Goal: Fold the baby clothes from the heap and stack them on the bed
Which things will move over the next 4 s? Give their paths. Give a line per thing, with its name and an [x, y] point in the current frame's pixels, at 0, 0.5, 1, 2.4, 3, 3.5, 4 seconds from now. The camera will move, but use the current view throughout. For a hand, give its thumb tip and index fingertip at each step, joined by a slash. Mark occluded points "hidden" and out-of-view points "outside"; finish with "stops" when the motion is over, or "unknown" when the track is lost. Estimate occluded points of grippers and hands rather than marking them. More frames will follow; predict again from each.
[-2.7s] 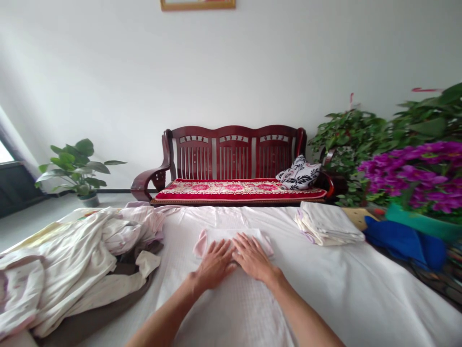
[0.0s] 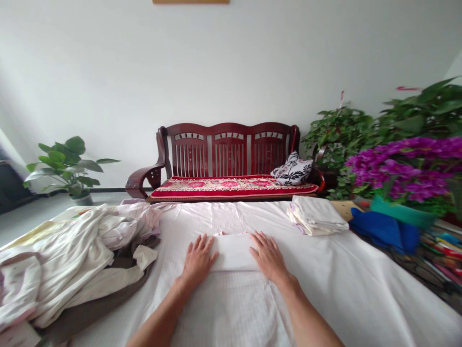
white baby garment with pink trim: [233, 254] [233, 254] [233, 254] [245, 241] [249, 245] [257, 250] [254, 251]
left hand: [215, 251]/[213, 238] [202, 250]/[199, 240] [199, 249]/[194, 244] [251, 236]/[247, 220] [260, 242]/[260, 229] [263, 256]/[261, 239] unknown
right hand: [251, 247]/[249, 234] [257, 251]/[254, 239] [263, 249]/[259, 238] [246, 254]/[239, 241] [261, 233]/[257, 233] [267, 243]/[270, 236] [268, 243]/[269, 236]

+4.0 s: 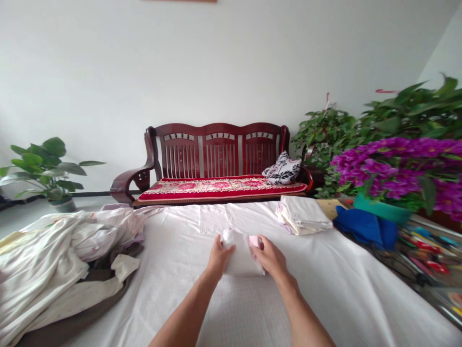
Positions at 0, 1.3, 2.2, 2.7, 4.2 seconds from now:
white baby garment with pink trim: [242, 254] [280, 218] [300, 203] stops
right hand: [255, 245]/[257, 237] [289, 214]/[287, 212] [306, 212]/[299, 205] [293, 207]/[295, 200] [263, 229]/[260, 222]

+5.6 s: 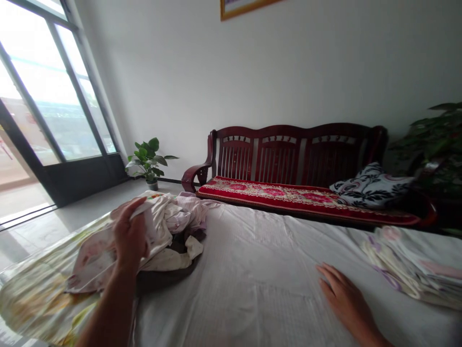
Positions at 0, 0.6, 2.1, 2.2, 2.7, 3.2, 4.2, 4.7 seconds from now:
pale pink patterned baby shirt: hidden [252, 258] [273, 275] [273, 275] [269, 279] [262, 273] [294, 238] [282, 265]

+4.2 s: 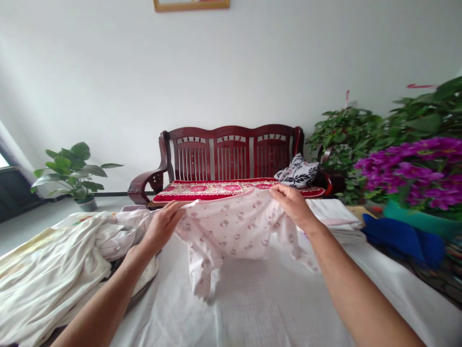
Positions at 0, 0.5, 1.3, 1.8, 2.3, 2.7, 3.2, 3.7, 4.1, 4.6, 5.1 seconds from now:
pale pink patterned baby shirt: [237, 227] [226, 257] [229, 246] [241, 243] [251, 244] hidden [230, 256] [230, 246] [232, 251] stops
left hand: [188, 211]/[195, 206] [233, 233]/[235, 237] [218, 215]/[216, 210] [202, 206]/[201, 206] [187, 217]/[183, 213] [151, 178]/[144, 180] [184, 208]/[179, 212] [191, 208]/[189, 203] [221, 238]/[221, 227] [225, 261]/[225, 246] [242, 307]/[254, 282]
right hand: [269, 190]/[270, 197] [226, 203]/[223, 205] [250, 217]/[246, 216] [252, 209]/[250, 201] [275, 202]/[272, 197] [296, 185]/[290, 180] [267, 207]/[270, 210] [265, 211]/[264, 209] [244, 247]/[242, 234] [252, 262]/[250, 247] [247, 216]/[244, 218]

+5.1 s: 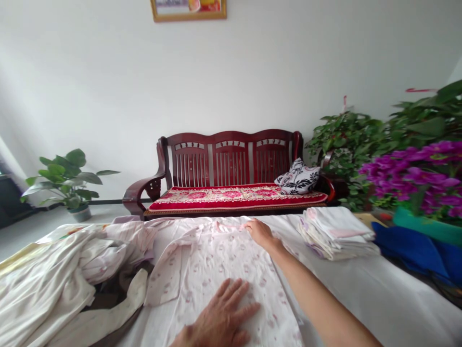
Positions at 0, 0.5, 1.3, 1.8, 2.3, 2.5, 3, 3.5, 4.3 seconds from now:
pale pink patterned baby shirt: [231, 270] [231, 270] [231, 270] [216, 277] [219, 279] [220, 280] [231, 269] [229, 262] [240, 277]
left hand: [247, 339]/[260, 307] [247, 327]/[259, 307] [248, 337]/[257, 312] [159, 263]/[165, 248] [147, 256]/[157, 256] [161, 246]/[171, 245] [199, 234]/[198, 235] [197, 221]/[198, 224] [224, 254]/[227, 239]
right hand: [249, 227]/[245, 229] [242, 226]/[241, 227] [231, 237]/[232, 227] [244, 266]/[240, 252] [246, 265]/[240, 253] [245, 265]/[239, 253] [261, 223]/[258, 225] [254, 217]/[253, 221] [283, 246]/[279, 240]

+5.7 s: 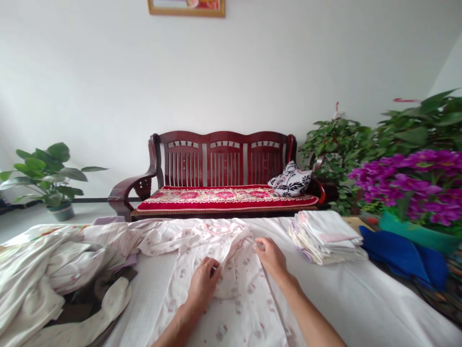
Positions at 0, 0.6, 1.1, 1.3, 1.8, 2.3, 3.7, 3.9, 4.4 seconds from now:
pale pink patterned baby shirt: [228, 287] [228, 286] [223, 279] [224, 277] [223, 278] [223, 277] [220, 281] stops
left hand: [220, 267]/[220, 272] [210, 254]/[211, 260] [212, 254]/[211, 262] [211, 253]/[210, 261] [202, 248]/[197, 243] [196, 248]/[194, 239] [191, 233]/[192, 223] [188, 235]/[192, 226] [217, 246]/[217, 233]
right hand: [257, 246]/[255, 241] [267, 247]/[263, 247] [256, 229]/[248, 226] [252, 224]/[248, 226] [250, 225]/[247, 226] unknown

